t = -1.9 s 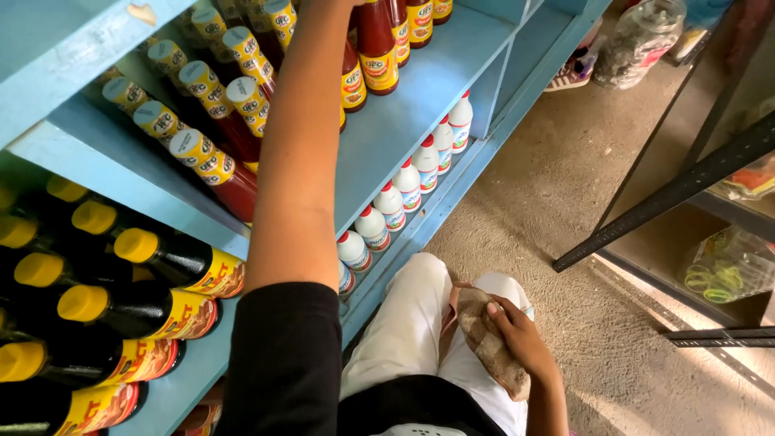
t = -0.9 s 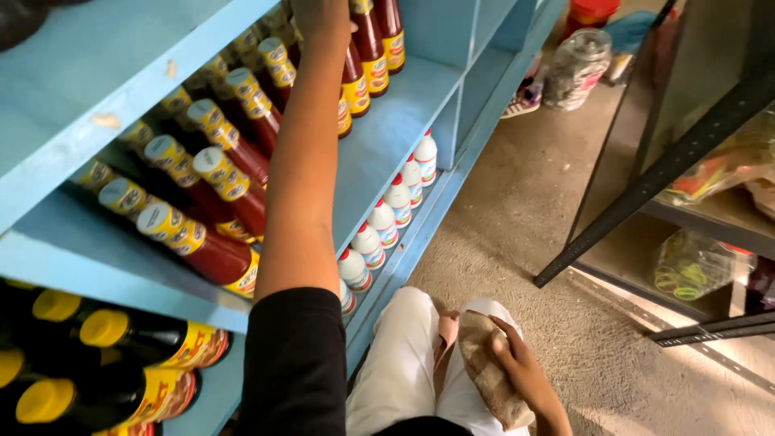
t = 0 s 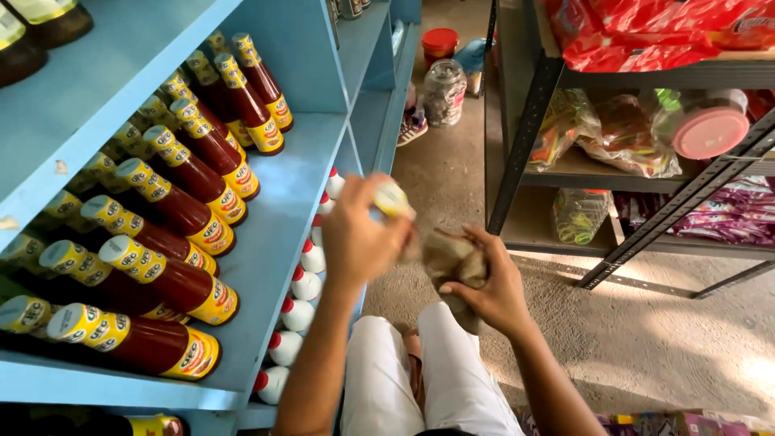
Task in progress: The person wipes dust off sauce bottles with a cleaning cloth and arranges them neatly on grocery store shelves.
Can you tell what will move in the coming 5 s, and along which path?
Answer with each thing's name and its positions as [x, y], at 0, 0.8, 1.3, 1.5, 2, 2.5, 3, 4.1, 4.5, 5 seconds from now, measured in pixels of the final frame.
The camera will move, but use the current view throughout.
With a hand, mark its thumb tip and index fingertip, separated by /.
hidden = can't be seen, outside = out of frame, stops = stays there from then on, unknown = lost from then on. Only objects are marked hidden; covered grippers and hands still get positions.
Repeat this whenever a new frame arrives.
brown checked cleaning cloth: [453, 266] [479, 334] [529, 305] [550, 304] [504, 315] [481, 317] [508, 275] [510, 281] [494, 326] [541, 328]
red ketchup bottle with yellow label: [392, 212] [444, 321] [467, 374] [491, 372] [476, 338] [454, 319] [477, 346] [469, 315] [453, 286] [442, 313]
left hand: [405, 212]/[387, 187] [460, 383]/[430, 332] [442, 408]/[466, 390] outside/[476, 408] [485, 378]/[468, 339] [462, 360]/[464, 339] [485, 390]/[476, 358] [476, 360]/[484, 335] [466, 334]/[442, 285] [412, 280]/[419, 280]
right hand: [444, 290]/[466, 235] [500, 297]/[498, 268] [544, 289]/[520, 260] [573, 297]/[538, 259] [505, 303]/[508, 277] [481, 323]/[469, 294] [508, 269]/[495, 247] [508, 293]/[481, 279] [484, 331]/[461, 319] [534, 313]/[518, 306]

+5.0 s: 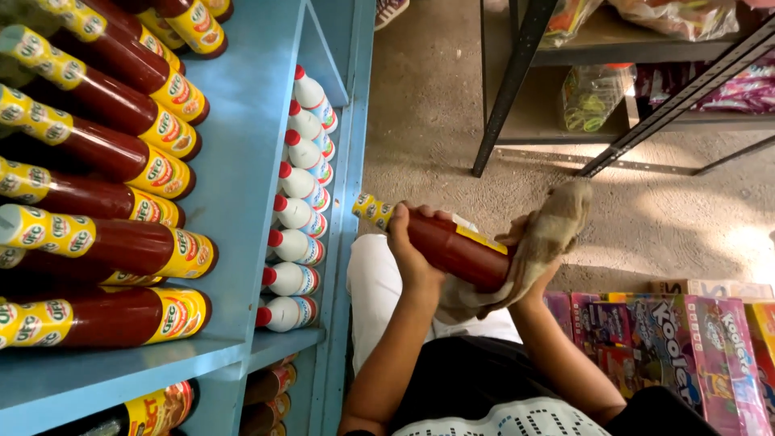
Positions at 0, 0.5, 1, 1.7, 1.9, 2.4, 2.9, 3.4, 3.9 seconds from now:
brown checked cleaning cloth: [545, 242] [507, 220] [492, 219] [471, 299] [474, 299] [467, 246] [461, 275] [460, 305] [455, 288]
red ketchup bottle with yellow label: [442, 245] [404, 225] [416, 253] [410, 247] [404, 251] [430, 246] [410, 240] [423, 250] [425, 220]
left hand: [406, 207]/[413, 205] [355, 205]/[376, 203] [372, 240]/[377, 224] [386, 248]/[376, 225] [406, 248]/[384, 233] [450, 243]/[432, 235] [387, 211]/[377, 204] [407, 225]/[402, 206] [427, 213]/[421, 178]
right hand: [538, 228]/[520, 221] [472, 251]/[505, 201] [496, 196]/[491, 216] [476, 236]/[446, 241] [480, 233]/[440, 250] [472, 279]/[466, 227] [475, 261]/[447, 237] [477, 240]/[444, 237] [456, 219]/[429, 228]

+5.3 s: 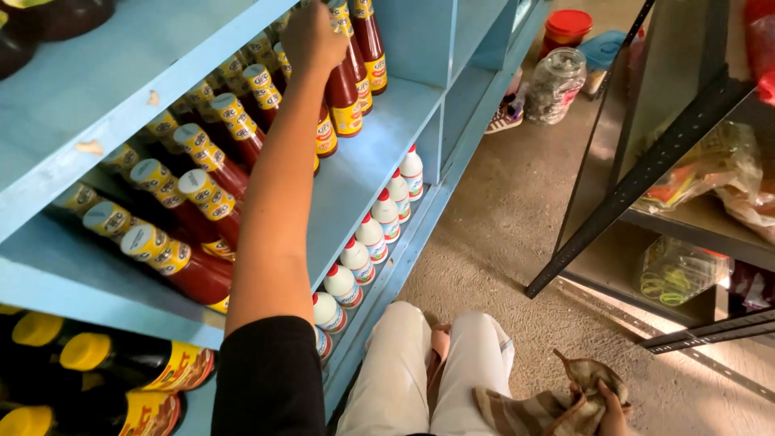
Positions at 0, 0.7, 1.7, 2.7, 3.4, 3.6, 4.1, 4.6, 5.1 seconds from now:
brown checked cleaning cloth: [559, 402] [552, 381] [559, 375] [535, 342] [556, 300] [524, 340] [555, 298] [537, 315] [555, 310]
red ketchup bottle with yellow label: [341, 82] [333, 89] [339, 65] stops
red ketchup bottle with yellow label: [356, 70] [356, 70] hidden [502, 333] [500, 353] [499, 320] [496, 363] [490, 389] [484, 370]
left hand: [338, 33]/[330, 18] [339, 24]/[325, 0] unknown
right hand: [602, 381]/[582, 375] [578, 360]/[559, 355] [591, 352]/[598, 345] [501, 339]/[527, 307] [523, 305]/[571, 281] [489, 328]/[533, 306] [555, 318]/[552, 284] [540, 321]/[547, 302] [537, 306]/[544, 294]

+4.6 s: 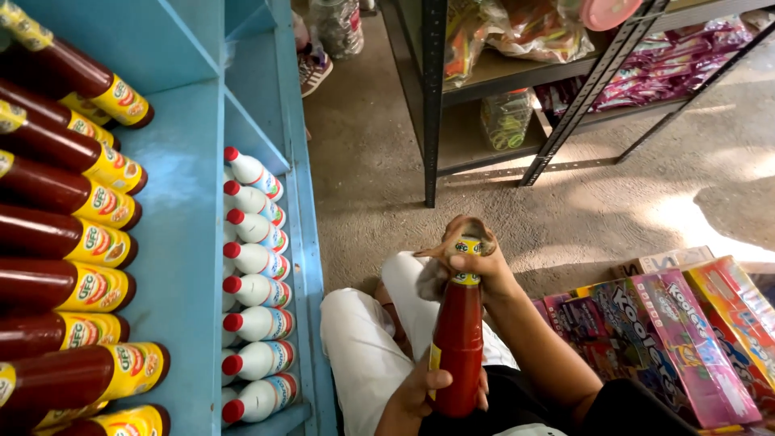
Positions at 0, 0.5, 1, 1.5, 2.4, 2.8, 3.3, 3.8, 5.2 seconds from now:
brown checked cleaning cloth: [448, 254] [459, 238] [428, 280] [451, 225] [393, 272] [421, 284] [450, 278] [404, 257] [393, 285]
red ketchup bottle with yellow label: [458, 333] [446, 322] [467, 341] [444, 310] [432, 308] [402, 293] [373, 254] [402, 265] [356, 284]
left hand: [449, 376]/[475, 354] [461, 361]/[452, 330] [442, 378]/[487, 366] [459, 344]/[440, 317] [403, 331]/[461, 331] [389, 320]/[404, 291] [363, 281]/[387, 253] [368, 277]/[396, 259] [346, 283]/[373, 271]
right hand: [453, 260]/[449, 237] [444, 246]/[444, 230] [456, 256]/[445, 230] [437, 239]/[447, 216] [417, 237]/[399, 216] [422, 302]/[415, 268] [465, 268]/[445, 265] [388, 275]/[381, 253] [390, 296]/[384, 293]

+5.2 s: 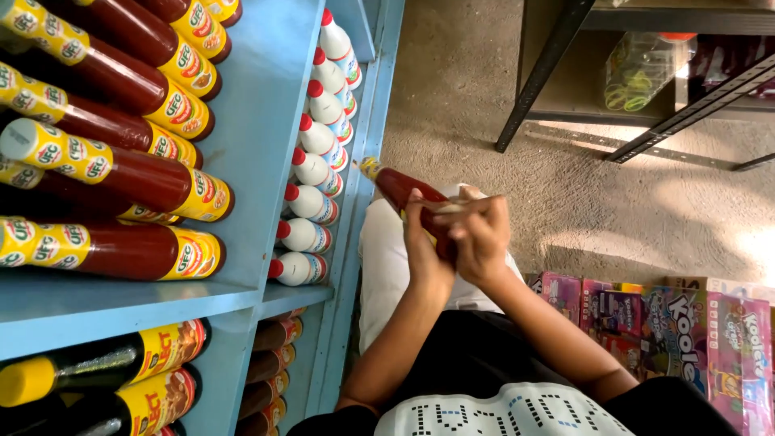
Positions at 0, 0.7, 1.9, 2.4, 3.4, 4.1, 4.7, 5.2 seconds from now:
brown checked cleaning cloth: [458, 213] [459, 272] [455, 279] [453, 267] [451, 309] [474, 274] [451, 220] [488, 226]
red ketchup bottle with yellow label: [412, 203] [416, 200] [430, 213] [421, 221] [418, 245] [435, 270] [463, 278] [469, 273]
left hand: [408, 197]/[436, 195] [413, 220]/[398, 169] [413, 181]/[415, 165] [380, 175]/[382, 179] [391, 240]/[384, 229] [459, 262]/[450, 258] [494, 279]/[480, 275] [499, 275]/[487, 270]
right hand: [451, 223]/[445, 218] [441, 265]/[455, 205] [462, 283]/[453, 211] [451, 268]/[469, 213] [459, 273]/[458, 257] [480, 244]/[450, 246] [487, 215]/[472, 231] [503, 215]/[478, 226]

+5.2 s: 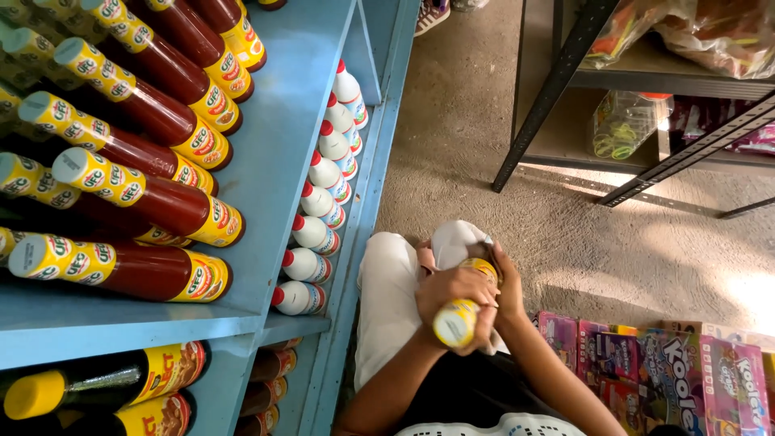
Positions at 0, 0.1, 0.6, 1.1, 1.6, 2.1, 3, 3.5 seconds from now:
brown checked cleaning cloth: [484, 257] [476, 291] [475, 297] [480, 281] [509, 288] [513, 283] hidden hidden
red ketchup bottle with yellow label: [466, 300] [456, 288] [467, 231] [413, 127] [302, 14] [262, 16] [266, 5] [280, 11]
left hand: [495, 303]/[484, 298] [476, 295]/[469, 287] [439, 203]/[430, 179] [419, 93]/[407, 62] outside outside outside outside
right hand: [499, 246]/[475, 257] [500, 247]/[464, 257] [517, 233]/[494, 224] [507, 225]/[493, 216] [564, 238]/[555, 238] [568, 236]/[557, 233] unknown

